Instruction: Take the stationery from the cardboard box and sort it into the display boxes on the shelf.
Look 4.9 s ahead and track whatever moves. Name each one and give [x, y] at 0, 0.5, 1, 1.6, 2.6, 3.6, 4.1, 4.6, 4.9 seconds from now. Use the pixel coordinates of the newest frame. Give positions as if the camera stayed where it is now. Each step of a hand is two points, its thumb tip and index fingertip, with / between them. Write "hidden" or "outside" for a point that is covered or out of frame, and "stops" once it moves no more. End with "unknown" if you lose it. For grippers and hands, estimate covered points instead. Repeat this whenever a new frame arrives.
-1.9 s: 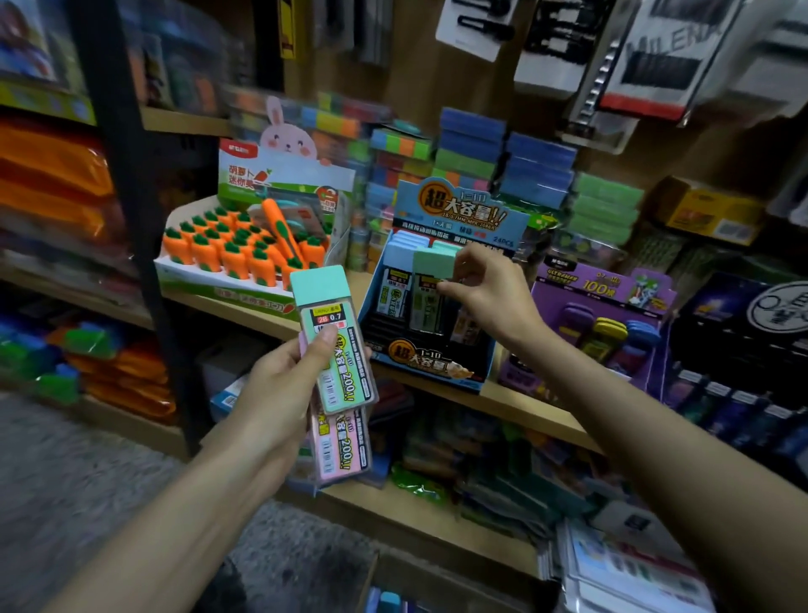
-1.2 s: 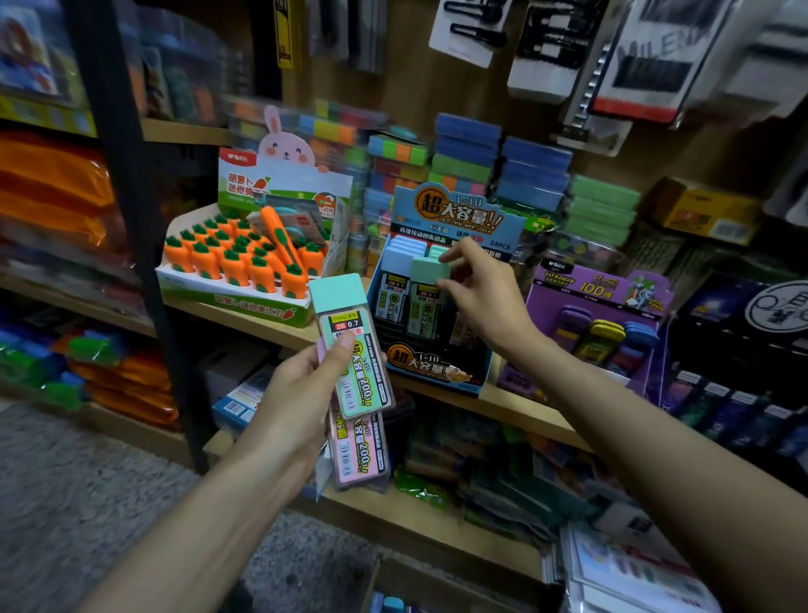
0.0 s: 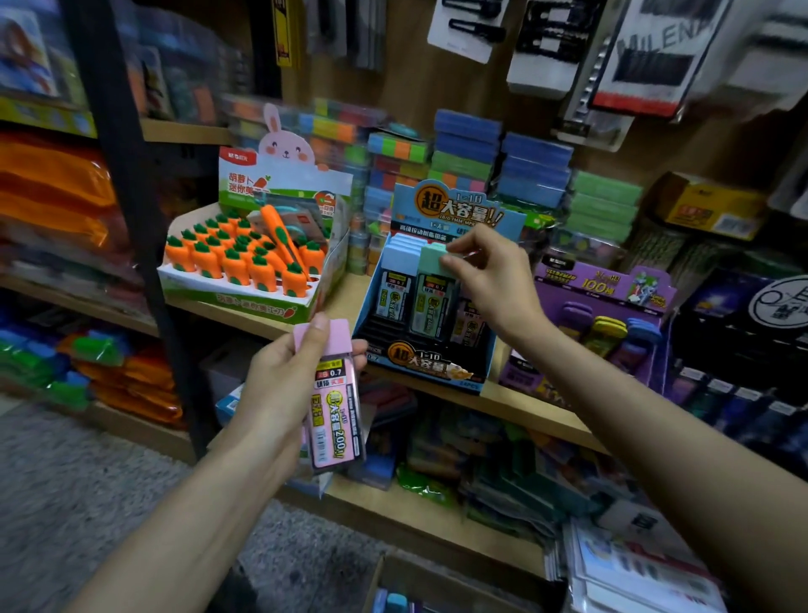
mint-capped pencil lead case: [433, 291] [427, 306] stops
pink pencil lead case: [331, 394] [343, 398] [396, 388] [491, 292] [466, 308] stops
left hand: [325, 314]/[352, 329] [339, 315]/[362, 324] [401, 316]/[425, 332] [424, 362]/[403, 321] [426, 505]/[417, 494] outside outside outside outside
right hand: [444, 252]/[451, 254] [436, 275]/[443, 271] [421, 355]/[422, 350] [512, 271]/[523, 262] [540, 486]/[541, 449] outside outside outside outside

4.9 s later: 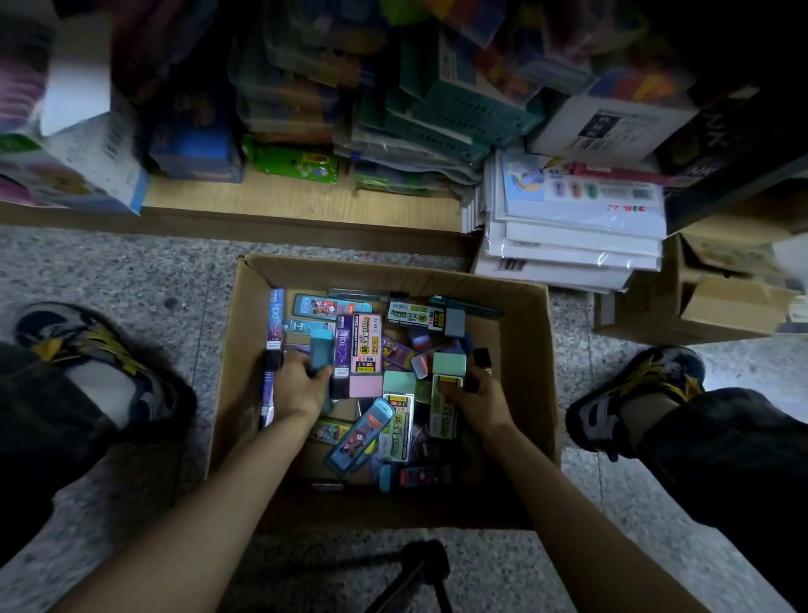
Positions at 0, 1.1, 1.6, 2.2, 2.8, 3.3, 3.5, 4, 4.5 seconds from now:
mint-capped pencil lead case: [446, 394] [480, 376] [636, 472] hidden hidden hidden hidden hidden hidden
teal cartoon lead case: [319, 354] [425, 305] [453, 274] [410, 207] hidden hidden hidden hidden hidden
blue cartoon lead case with red label: hidden [497, 249] [630, 163] hidden hidden hidden hidden hidden hidden
left hand: [327, 365]/[313, 364] [473, 373]/[462, 334] [607, 453]/[530, 305] unknown
right hand: [441, 387]/[448, 369] [459, 339]/[448, 307] [551, 343]/[603, 261] unknown

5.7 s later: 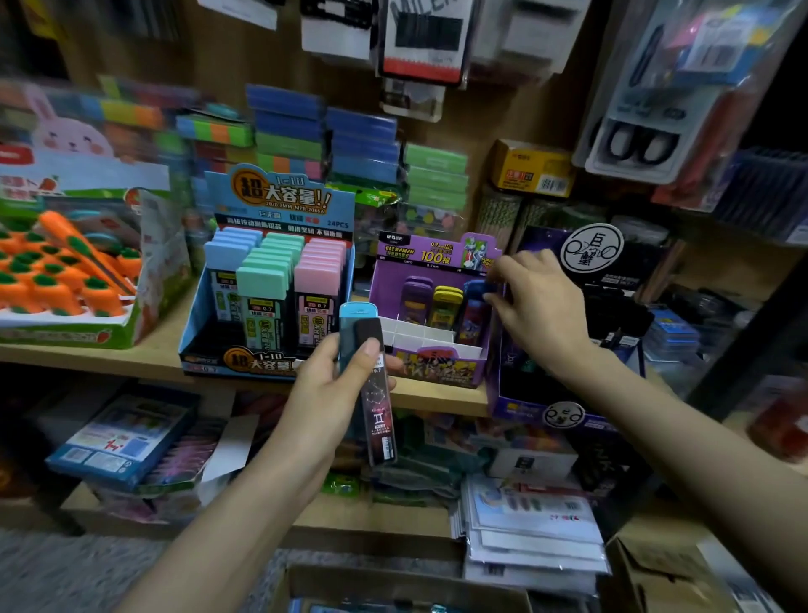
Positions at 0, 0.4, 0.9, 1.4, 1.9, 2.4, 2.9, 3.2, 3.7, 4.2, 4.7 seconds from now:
teal cartoon lead case: [352, 348] [349, 355] [384, 367] [437, 388] [441, 396] [437, 394] [430, 376] [451, 409] [419, 403] [392, 257] [399, 257]
slim black lead case: [376, 394] [370, 400] [402, 414] [631, 340] [605, 351] [610, 357] [602, 359] stops
left hand: [372, 340]/[381, 333] [371, 346]/[378, 334] [410, 361]/[413, 348] [447, 352]/[468, 354] [452, 360]/[467, 365] [450, 359]/[461, 359] [473, 365]/[451, 360] [478, 378]/[483, 373] [444, 389]/[449, 380] [291, 368]/[269, 328] [287, 379]/[271, 331]
right hand: [487, 293]/[498, 274] [456, 297]/[462, 287] [404, 401]/[413, 385] [642, 319]/[656, 306] [617, 336]/[619, 323] [619, 345]/[620, 331] [609, 351]/[615, 343] [611, 353]/[625, 371] [456, 369]/[450, 366] [411, 222]/[414, 220] [413, 215]/[413, 213]

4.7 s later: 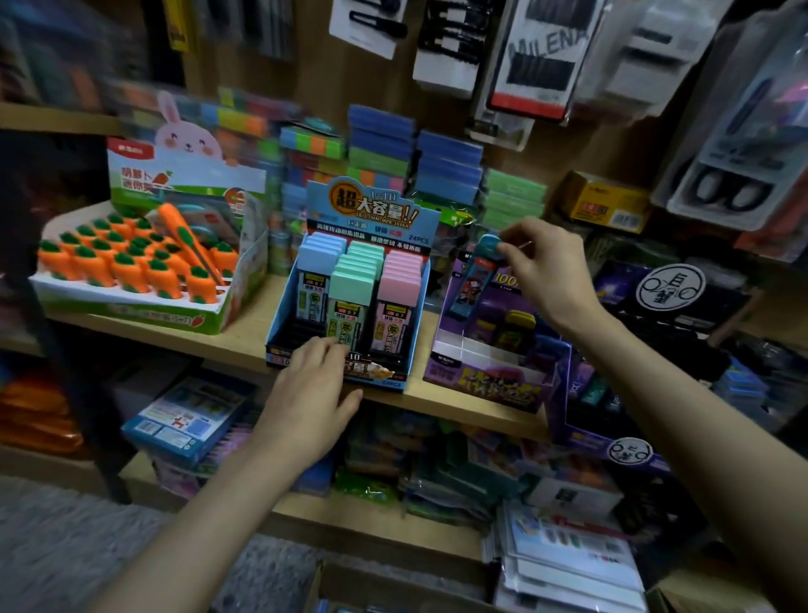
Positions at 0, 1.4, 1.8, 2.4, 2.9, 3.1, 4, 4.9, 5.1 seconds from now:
teal cartoon lead case: [475, 277] [455, 302] stops
left hand: [364, 381]/[352, 333] outside outside outside outside outside outside outside outside
right hand: [500, 239]/[499, 237] outside outside outside outside outside outside outside outside

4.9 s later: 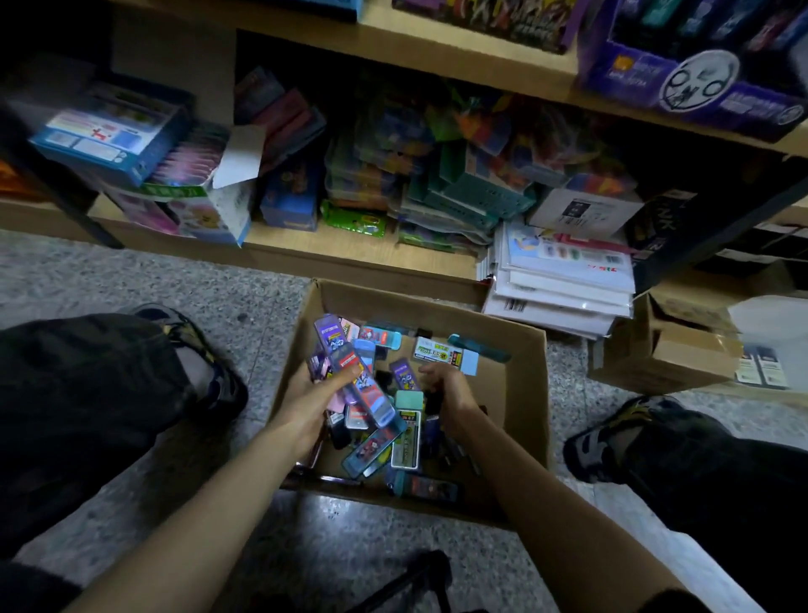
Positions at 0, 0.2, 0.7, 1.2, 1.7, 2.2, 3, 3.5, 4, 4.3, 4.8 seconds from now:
blue cartoon lead case with red label: [365, 387] [361, 383] [365, 388] [385, 384] [473, 283] outside outside outside hidden hidden hidden
blue cartoon lead case with red label: [359, 407] [355, 406] [357, 411] [374, 403] [442, 338] [425, 109] outside outside outside outside outside
purple cartoon lead case: [335, 341] [330, 339] [334, 346] [353, 329] [412, 251] [382, 6] outside outside outside outside outside
pink pencil lead case: [336, 396] [334, 394] [337, 399] [350, 390] [438, 220] outside outside outside outside outside outside
slim purple lead case with black cap: [318, 368] [315, 367] [318, 370] [330, 357] [381, 293] [330, 76] outside outside [432, 16] [421, 47] [413, 37]
left hand: [359, 372]/[352, 359] [358, 370]/[351, 360] [360, 377]/[355, 366] [379, 365]/[374, 348] [456, 305]/[457, 277] [432, 105]/[428, 55] outside outside outside outside outside
right hand: [429, 381]/[418, 376] [416, 372]/[407, 367] [430, 402]/[435, 395] [427, 364]/[420, 383] [466, 325]/[463, 312] outside outside outside outside outside outside

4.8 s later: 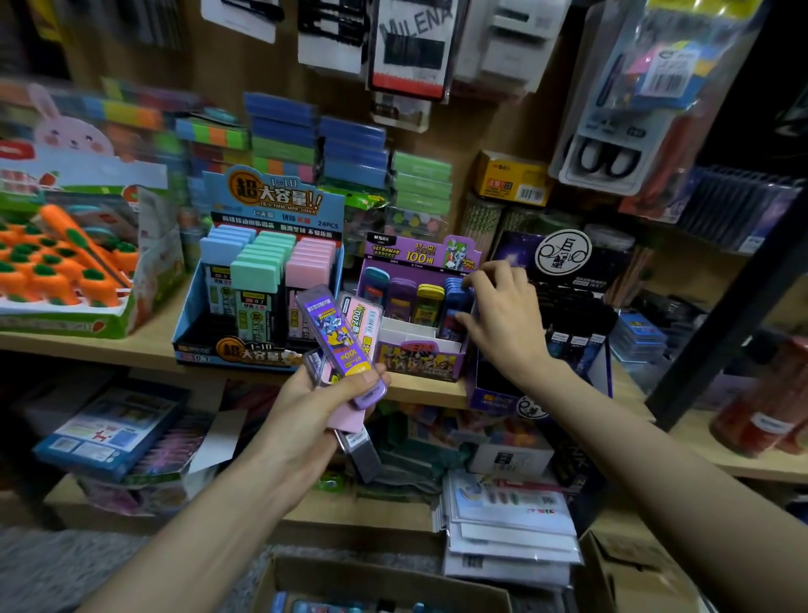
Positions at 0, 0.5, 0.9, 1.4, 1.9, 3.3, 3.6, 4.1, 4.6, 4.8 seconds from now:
purple cartoon lead case: [340, 345] [350, 351] [329, 344] [426, 286] [404, 291] [392, 296] [392, 296] [392, 296] hidden hidden
pink pencil lead case: [359, 348] [363, 358] [342, 354] [316, 359] [308, 357] [381, 389] [368, 399] [312, 274] [296, 302] [291, 304]
slim purple lead case with black cap: [351, 436] [347, 450] [334, 443] [307, 433] [298, 431] [333, 405] [314, 407] [196, 406] [169, 430] [173, 432]
left hand: [373, 374]/[369, 348] [376, 382]/[373, 358] [359, 369]/[363, 352] [321, 349]/[332, 338] [309, 344]/[321, 334] [368, 355]/[375, 346] [356, 359]/[366, 344] [232, 324]/[232, 345] [214, 336]/[210, 367] [211, 333]/[215, 367]
right hand: [459, 313]/[473, 280] [365, 336]/[389, 330] [363, 397]/[372, 393] [472, 266]/[473, 261] [410, 258]/[415, 249] [387, 421]/[386, 392] [366, 354]/[360, 344] [330, 253]/[332, 247] [311, 280]/[310, 273] [304, 277]/[307, 273]

